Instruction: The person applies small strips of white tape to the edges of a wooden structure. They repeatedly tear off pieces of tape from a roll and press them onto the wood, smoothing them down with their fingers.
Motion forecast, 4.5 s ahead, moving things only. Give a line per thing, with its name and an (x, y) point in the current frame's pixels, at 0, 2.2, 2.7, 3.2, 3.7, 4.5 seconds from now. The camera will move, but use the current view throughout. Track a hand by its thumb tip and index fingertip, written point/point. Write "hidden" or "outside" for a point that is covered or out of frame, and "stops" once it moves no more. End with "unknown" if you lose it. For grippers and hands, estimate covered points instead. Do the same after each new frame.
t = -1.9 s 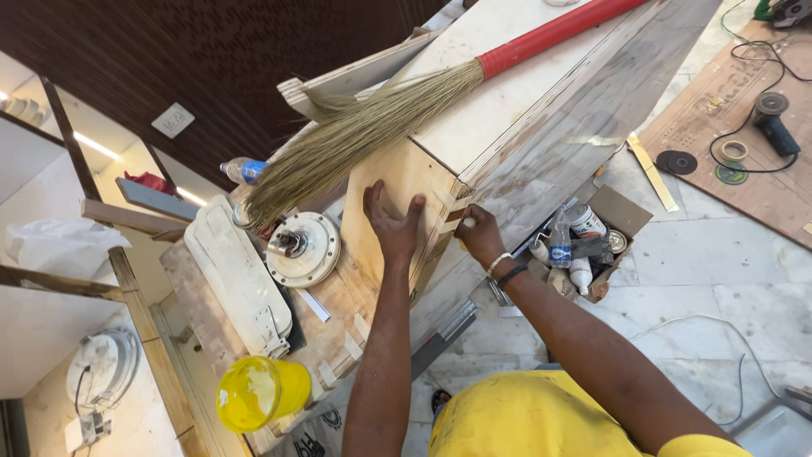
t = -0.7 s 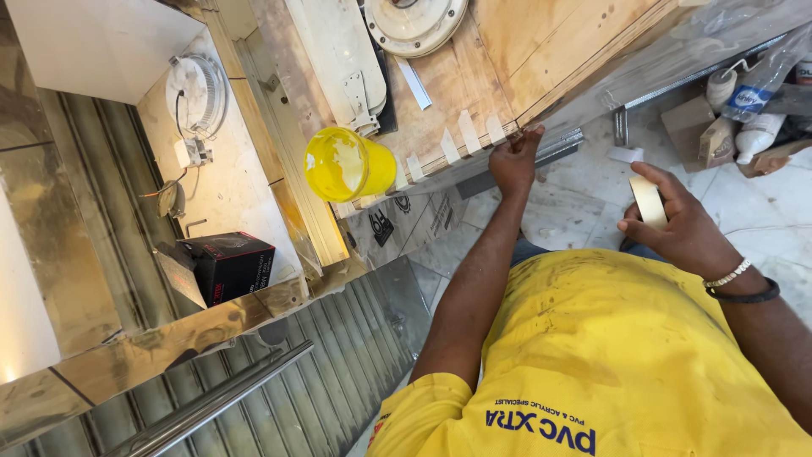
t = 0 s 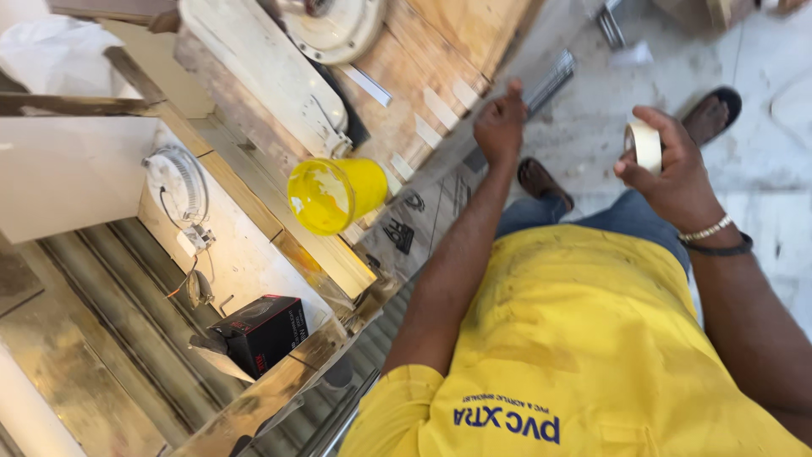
roll of white masking tape: (644, 147) hidden hidden (537, 89) (534, 107) (539, 100)

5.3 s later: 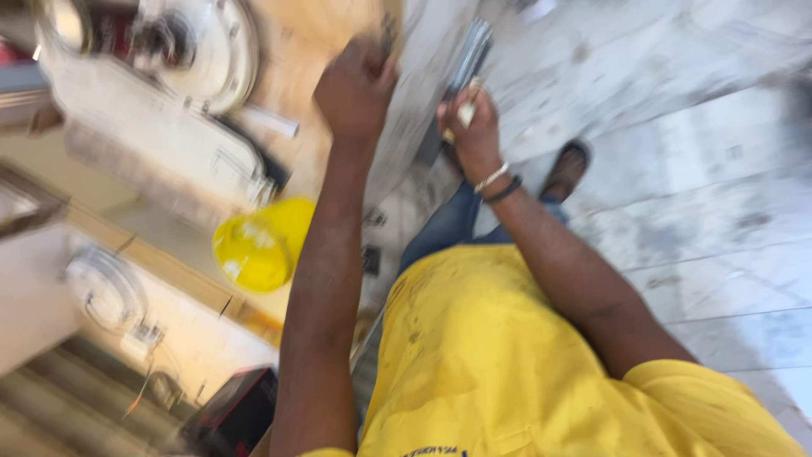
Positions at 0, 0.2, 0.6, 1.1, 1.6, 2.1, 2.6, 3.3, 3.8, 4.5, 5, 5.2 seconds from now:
roll of white masking tape: (466, 112) (507, 141) (596, 166) (629, 177) (609, 174) (607, 248) (582, 235) (587, 250) (613, 238) (554, 155) (333, 177) (329, 148)
strip of white tape: hidden hidden hidden hidden hidden hidden hidden hidden hidden (508, 274) (475, 253) (460, 241)
left hand: (394, 64)/(377, 68) (390, 87)/(357, 76) (383, 105)/(347, 84) (452, 157)/(449, 151) (583, 196)/(574, 206) (614, 229)/(606, 211) (587, 217)/(581, 213) (567, 220)/(559, 215) (598, 274)/(597, 275) (483, 269)/(468, 272) (443, 255)/(436, 259) (430, 244)/(424, 249)
right hand: (444, 107)/(457, 112) (487, 131)/(491, 141) (577, 156)/(571, 157) (612, 167)/(603, 180) (577, 190)/(573, 191) (617, 221)/(596, 171) (584, 229)/(581, 182) (594, 261)/(587, 207) (620, 229)/(594, 213) (562, 159)/(551, 116) (377, 190)/(320, 184) (359, 165)/(316, 167)

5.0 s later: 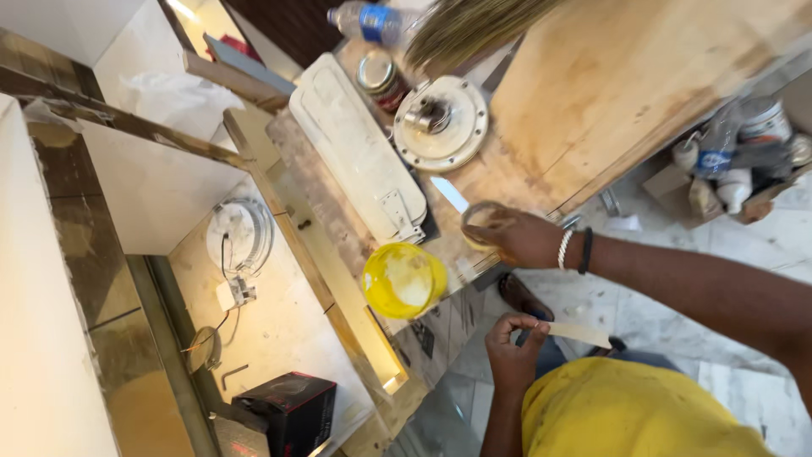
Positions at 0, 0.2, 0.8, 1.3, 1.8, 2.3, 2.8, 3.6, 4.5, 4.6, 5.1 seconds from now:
roll of white masking tape: (482, 225) (480, 206) (487, 211) stops
strip of white tape: (577, 334) (562, 321) (625, 241) (693, 152) (684, 144) (679, 145) (681, 137) (645, 127) (633, 122) (634, 119) (642, 137)
left hand: (546, 325)/(535, 328) (532, 313)/(523, 316) (605, 231)/(592, 230) (694, 160)/(684, 162) (701, 159)/(693, 156) (683, 155)/(671, 154) (666, 137)/(654, 134) (648, 112)/(621, 101) (597, 100)/(584, 102) (600, 100)/(587, 101) (607, 114)/(597, 114)
right hand: (505, 251)/(466, 226) (491, 229)/(458, 215) (653, 245)/(618, 221) (693, 148)/(672, 147) (687, 131)/(665, 133) (678, 129)/(661, 122) (711, 145)/(683, 126) (656, 132)/(666, 132) (651, 119)/(681, 112) (653, 119)/(678, 114) (663, 149)/(659, 135)

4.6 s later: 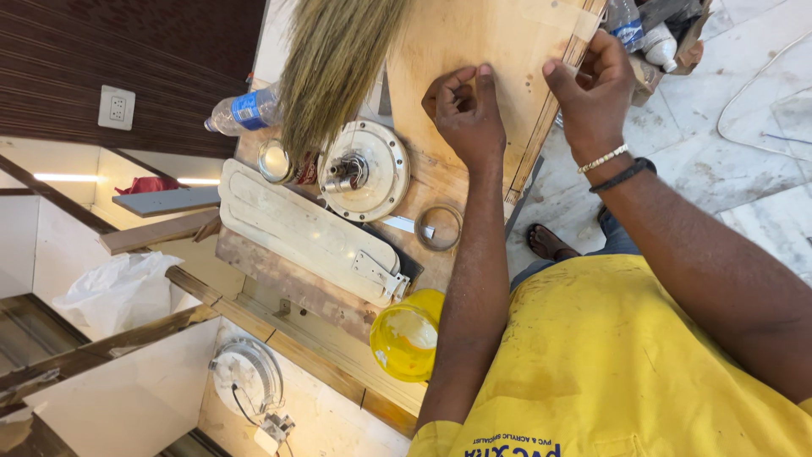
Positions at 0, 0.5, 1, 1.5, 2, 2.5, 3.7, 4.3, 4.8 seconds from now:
roll of white masking tape: (438, 227) (438, 227) (438, 227) (515, 225) outside outside (718, 183) (461, 193) (486, 173)
strip of white tape: (530, 71) (564, 79) hidden hidden hidden hidden hidden hidden hidden
strip of white tape: hidden hidden hidden hidden hidden hidden (616, 348) (553, 255) (568, 155)
left hand: (486, 69)/(475, 74) (500, 79)/(492, 82) (490, 209)/(461, 198) (533, 242)/(503, 223) outside/(768, 148) outside (583, 390)/(563, 376) (500, 248)/(484, 251) (539, 162)/(523, 163)
right hand: (548, 63)/(573, 43) (572, 91)/(566, 70) (571, 144)/(545, 135) (651, 232)/(627, 209) outside outside (710, 147)/(682, 149) (489, 246)/(467, 202) (487, 226)/(475, 188)

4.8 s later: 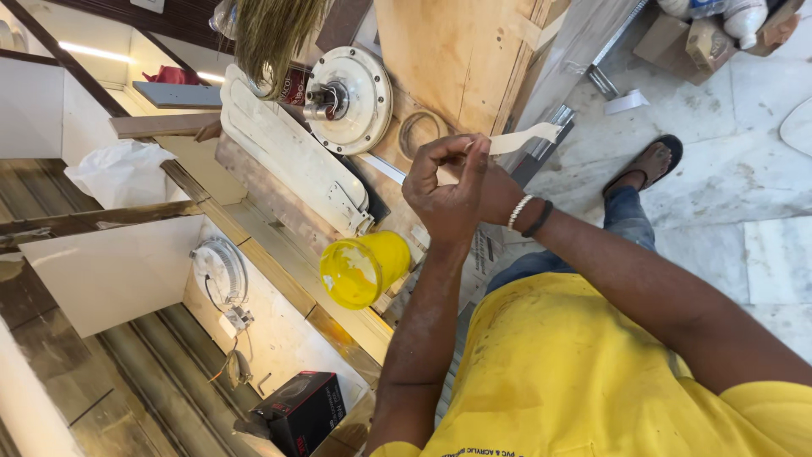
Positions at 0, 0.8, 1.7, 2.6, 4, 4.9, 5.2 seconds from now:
strip of white tape: (514, 140) (552, 95) (531, 115) (531, 87) hidden (515, 96) (511, 105)
left hand: (484, 143)/(468, 142) (519, 145)/(501, 145) (493, 158)/(480, 159) (486, 76)/(480, 75) (494, 143)/(471, 80) (506, 86)/(434, 40) (510, 84)/(431, 45)
right hand: (453, 196)/(446, 157) (567, 87)/(557, 93) (574, 89)/(559, 83) (536, 89)/(561, 72) (506, 79)/(529, 70) (532, 76)/(525, 76) (522, 74)/(517, 76)

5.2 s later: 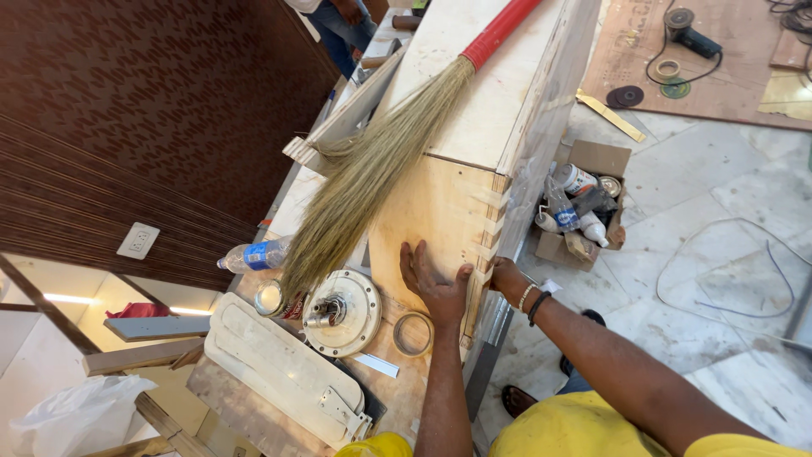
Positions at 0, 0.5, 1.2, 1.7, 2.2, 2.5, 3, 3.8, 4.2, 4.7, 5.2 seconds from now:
left hand: (473, 265)/(420, 244) (455, 260)/(414, 250) (473, 331)/(460, 326) (488, 348)/(490, 342) (462, 332)/(486, 316) (460, 327)/(476, 316) (461, 324)/(480, 316) (460, 332)/(483, 328) stops
right hand: (476, 266)/(473, 267) (486, 273)/(487, 272) (488, 287)/(481, 283) (472, 309)/(483, 285) (467, 304)/(489, 286) (467, 301)/(490, 286) (468, 300)/(489, 287) (492, 307)/(488, 302) (487, 316)/(487, 310) stops

